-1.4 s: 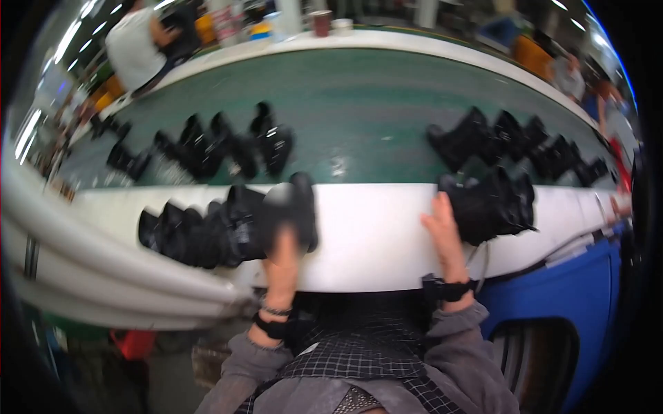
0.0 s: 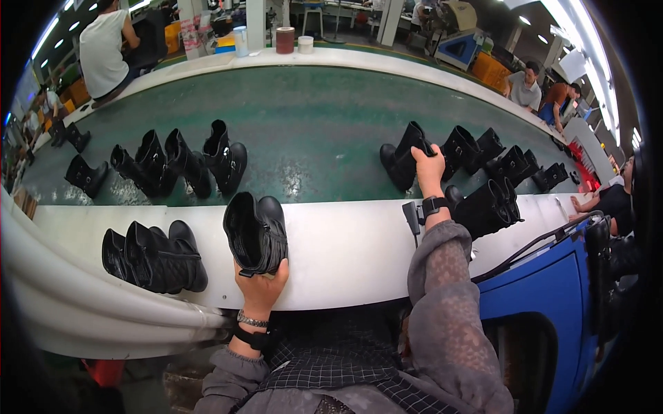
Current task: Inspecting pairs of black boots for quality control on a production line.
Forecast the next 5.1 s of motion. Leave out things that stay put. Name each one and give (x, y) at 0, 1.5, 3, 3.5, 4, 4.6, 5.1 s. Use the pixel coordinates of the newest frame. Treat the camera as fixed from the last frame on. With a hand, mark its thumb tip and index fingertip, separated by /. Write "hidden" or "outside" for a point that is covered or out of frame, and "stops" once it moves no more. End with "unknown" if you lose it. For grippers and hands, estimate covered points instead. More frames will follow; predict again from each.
black buckled boot: (256, 235) (271, 263) (278, 285) (260, 273) (277, 245) (308, 248) (286, 247)
black buckled boot: (406, 155) (368, 252) (329, 284) (315, 292) (333, 257) (363, 249) (387, 229)
left hand: (277, 261)/(262, 248) (292, 277)/(288, 261) (320, 299)/(316, 290) (298, 288)/(295, 277) (302, 283)/(299, 269) (322, 235)/(320, 237) (255, 246)/(255, 237)
right hand: (416, 147)/(421, 152) (362, 264)/(353, 259) (340, 296)/(350, 294) (328, 300)/(339, 297) (346, 289)/(358, 262) (364, 219)/(342, 230) (427, 212)/(392, 211)

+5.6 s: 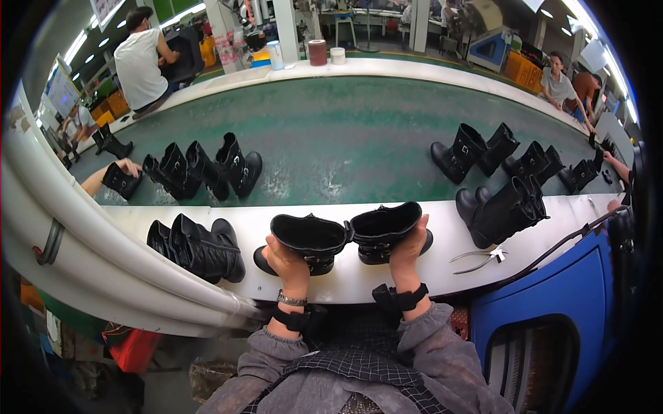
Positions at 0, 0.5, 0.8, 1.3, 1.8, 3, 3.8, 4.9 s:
black buckled boot: (306, 243) (307, 246) (309, 245) (317, 251) (298, 182) (251, 155) stops
black buckled boot: (386, 232) (380, 238) (376, 239) (364, 246) (325, 203) (281, 159) stops
black buckled boot: (208, 249) (208, 249) (208, 249) (208, 249) (208, 249) (203, 238) (328, 250) (308, 260)
black buckled boot: (500, 214) (500, 214) (500, 214) (500, 214) (500, 214) (500, 214) (500, 214) (439, 246)
left hand: (268, 239)/(294, 242) (274, 243)/(298, 245) (287, 241)/(297, 233) (326, 285)/(314, 261) (312, 182)/(298, 171) (327, 280)/(323, 263) (356, 285)/(341, 251) (314, 266)/(321, 257)
right hand: (428, 216)/(395, 215) (403, 224)/(391, 214) (391, 222)/(388, 213) (375, 273)/(369, 248) (351, 280)/(353, 254) (219, 275)/(202, 255) (494, 241)/(517, 234) (439, 249)/(429, 242)

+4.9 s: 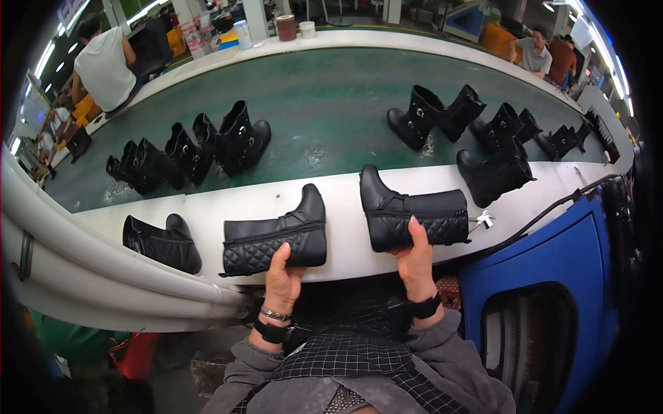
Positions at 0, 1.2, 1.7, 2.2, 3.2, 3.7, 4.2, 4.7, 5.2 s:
black buckled boot: (278, 238) (291, 239) (294, 240) (324, 253) hidden hidden (337, 234) (314, 216) (321, 219)
black buckled boot: (411, 215) (390, 224) (394, 224) (392, 244) (354, 259) (365, 215) (382, 210) (395, 191) (399, 193)
left hand: (283, 244)/(291, 234) (300, 253)/(305, 238) (304, 253)/(309, 238) (346, 273)/(328, 240) unknown
right hand: (413, 219)/(403, 212) (390, 238)/(379, 226) (392, 238)/(380, 226) (366, 277)/(377, 244) (356, 281)/(355, 268) (377, 261)/(379, 217) (375, 172)/(359, 193) (429, 167)/(398, 176) (433, 163)/(403, 179)

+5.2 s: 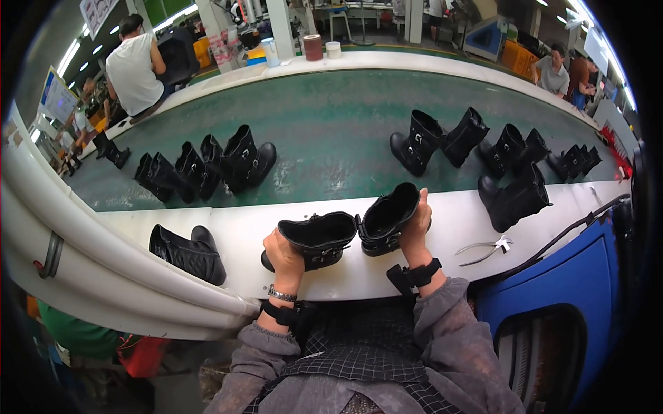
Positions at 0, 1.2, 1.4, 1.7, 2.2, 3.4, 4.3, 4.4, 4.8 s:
black buckled boot: (315, 240) (319, 242) (325, 243) (303, 251) (280, 174) (245, 158) stops
black buckled boot: (390, 219) (386, 222) (355, 232) (344, 243) (312, 203) (281, 158) stops
black buckled boot: (187, 255) (187, 255) (187, 255) (187, 255) (187, 255) (189, 252) (195, 247) (201, 247) (201, 247)
black buckled boot: (514, 198) (514, 198) (514, 198) (514, 198) (514, 198) (452, 215) stops
left hand: (278, 230)/(294, 237) (289, 230)/(303, 234) (319, 236)/(312, 223) (336, 292)/(325, 260) (297, 187)/(291, 178) (255, 256)/(210, 254) (233, 247)/(214, 260) (240, 251)/(224, 263) (257, 257)/(219, 268)
right hand: (427, 190)/(398, 205) (416, 194)/(390, 207) (368, 213)/(355, 207) (361, 254)/(356, 233) (365, 261)/(360, 247) (446, 230)/(453, 217) (442, 236)/(445, 229) (442, 236)/(446, 228) (444, 234)/(450, 223)

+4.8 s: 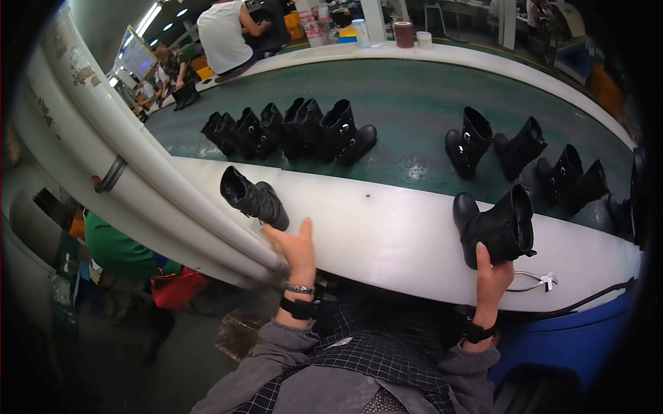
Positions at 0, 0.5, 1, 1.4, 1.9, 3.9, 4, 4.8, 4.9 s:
black buckled boot: (254, 199) (273, 197) (386, 233) (391, 237) (395, 236) (402, 236) (412, 237) (379, 133) (373, 128)
black buckled boot: (495, 228) (497, 227) (481, 256) (481, 257) (482, 259) (454, 248) (444, 247) (417, 166) (410, 156)
left hand: (302, 220)/(264, 221) (281, 204)/(268, 202) (379, 244)/(381, 233) (385, 252)/(392, 245) (392, 253)/(397, 244) (399, 217)/(407, 215) (414, 222)/(418, 209) (397, 144)/(392, 138) (391, 132)/(387, 127)
right hand: (481, 245)/(492, 236) (481, 246)/(494, 233) (478, 269)/(482, 257) (475, 271)/(478, 259) (472, 273)/(477, 261) (479, 231)/(459, 219) (460, 233)/(451, 210) (442, 275)/(445, 258) (441, 275)/(444, 259)

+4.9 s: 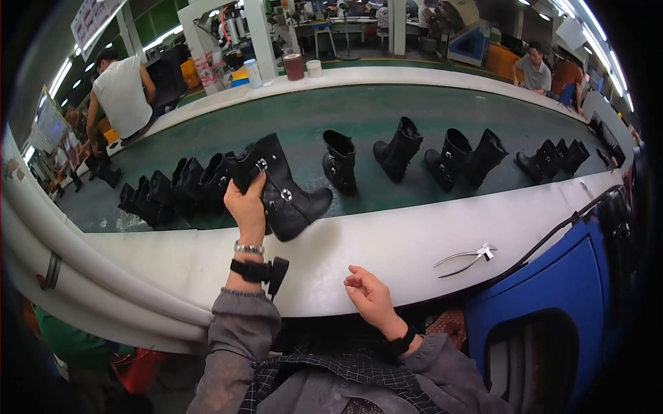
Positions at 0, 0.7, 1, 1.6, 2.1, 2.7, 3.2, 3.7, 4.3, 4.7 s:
black buckled boot: (283, 190) (267, 179) stops
black buckled boot: (339, 162) (339, 162) (341, 148) (361, 166) (315, 250) (300, 252) (300, 274) (304, 276) (310, 274) (327, 272)
black buckled boot: (398, 149) (398, 149) (398, 149) (389, 152) (363, 259) (398, 249) (394, 258) (395, 259) (393, 261) (380, 258)
left hand: (262, 173)/(257, 169) (322, 186)/(309, 158) (358, 156)/(359, 131) (388, 140)/(377, 134) (355, 304)/(352, 287) (327, 275)/(314, 260) (306, 284)/(309, 274) (310, 284)/(315, 272) (336, 298)/(326, 275) (316, 247)/(327, 248)
right hand: (350, 289)/(349, 274) (349, 292)/(349, 287) (345, 295)/(345, 290) (348, 294)/(348, 288) (353, 300)/(384, 265) (385, 281)/(390, 266) (384, 276)/(381, 264) (384, 277)/(381, 264) (377, 288)/(389, 263) (399, 225)/(375, 235)

